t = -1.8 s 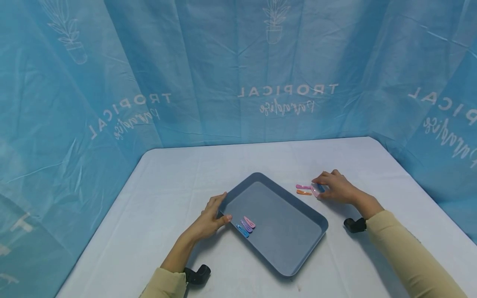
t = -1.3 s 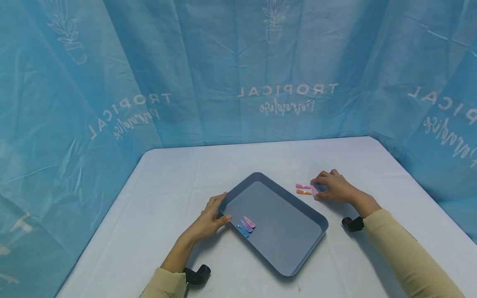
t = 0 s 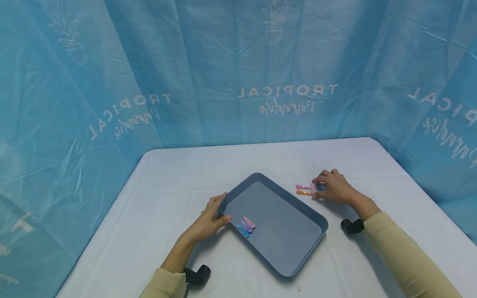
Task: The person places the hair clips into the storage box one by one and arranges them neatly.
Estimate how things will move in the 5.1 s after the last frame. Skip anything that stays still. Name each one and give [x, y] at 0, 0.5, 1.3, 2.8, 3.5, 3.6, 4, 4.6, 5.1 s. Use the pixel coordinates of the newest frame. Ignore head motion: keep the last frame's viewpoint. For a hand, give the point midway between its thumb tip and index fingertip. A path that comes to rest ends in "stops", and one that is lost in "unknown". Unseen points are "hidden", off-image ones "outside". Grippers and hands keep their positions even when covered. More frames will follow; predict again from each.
light pink hair clip: [313, 190] [309, 184] [291, 184] [255, 213] [253, 219] stops
right hand: [306, 189] [303, 184] [285, 185] [249, 212] [247, 219] [247, 220] [247, 220] [247, 220] [248, 214]

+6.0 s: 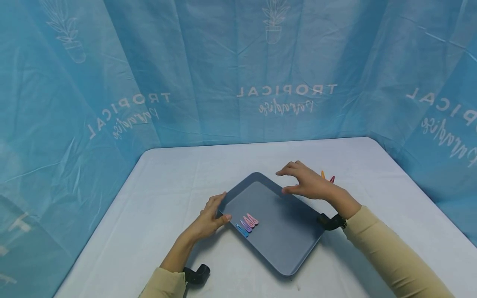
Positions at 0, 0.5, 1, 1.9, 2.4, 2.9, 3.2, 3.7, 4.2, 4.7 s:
blue hair clip: hidden hidden hidden [320, 188] [320, 188] [319, 188] [318, 187] [316, 185] [310, 181] [302, 181]
right hand: [274, 183] [289, 177] [302, 177] [312, 185] [312, 186] [311, 186] [311, 186] [310, 183] [303, 180] [294, 180]

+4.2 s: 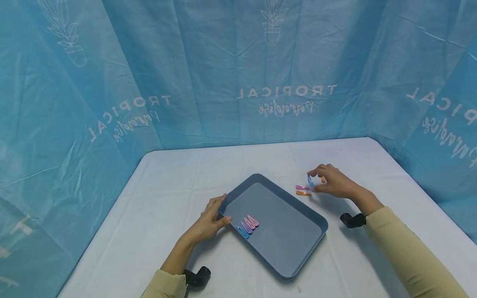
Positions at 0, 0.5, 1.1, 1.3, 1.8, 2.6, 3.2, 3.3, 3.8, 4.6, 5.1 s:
blue hair clip: [310, 182] [302, 182] [286, 187] [280, 190] [269, 201] [258, 212] [257, 216] stops
right hand: [303, 181] [294, 181] [279, 186] [273, 190] [262, 200] [251, 213] stops

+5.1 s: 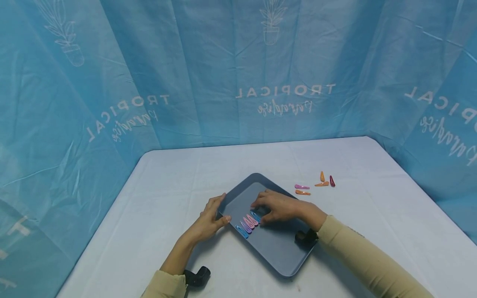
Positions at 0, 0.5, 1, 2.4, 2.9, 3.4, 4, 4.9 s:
right hand: [250, 215] [259, 198] [281, 180] [322, 178] [325, 181] [324, 181] [324, 181] [324, 177]

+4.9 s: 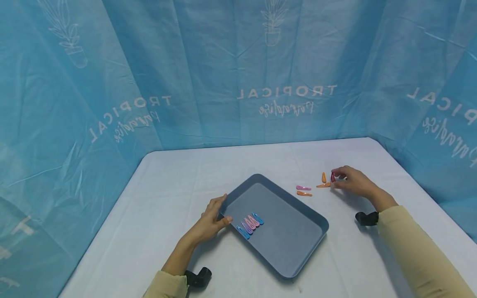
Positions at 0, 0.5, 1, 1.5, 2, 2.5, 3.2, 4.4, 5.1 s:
red hair clip: [332, 177] [321, 174] [304, 176] [288, 184] [275, 192] [265, 202] [261, 212] stops
right hand: [325, 178] [314, 175] [296, 177] [281, 184] [268, 194] [258, 202] [254, 211] stops

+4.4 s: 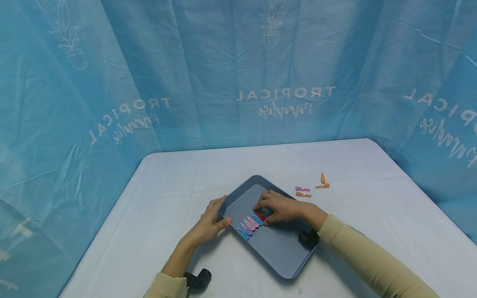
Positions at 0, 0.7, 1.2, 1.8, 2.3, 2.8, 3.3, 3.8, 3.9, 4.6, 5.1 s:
right hand: [253, 216] [253, 215] [260, 201] [282, 182] [294, 187] [296, 197] [298, 192] [293, 191] [294, 190] stops

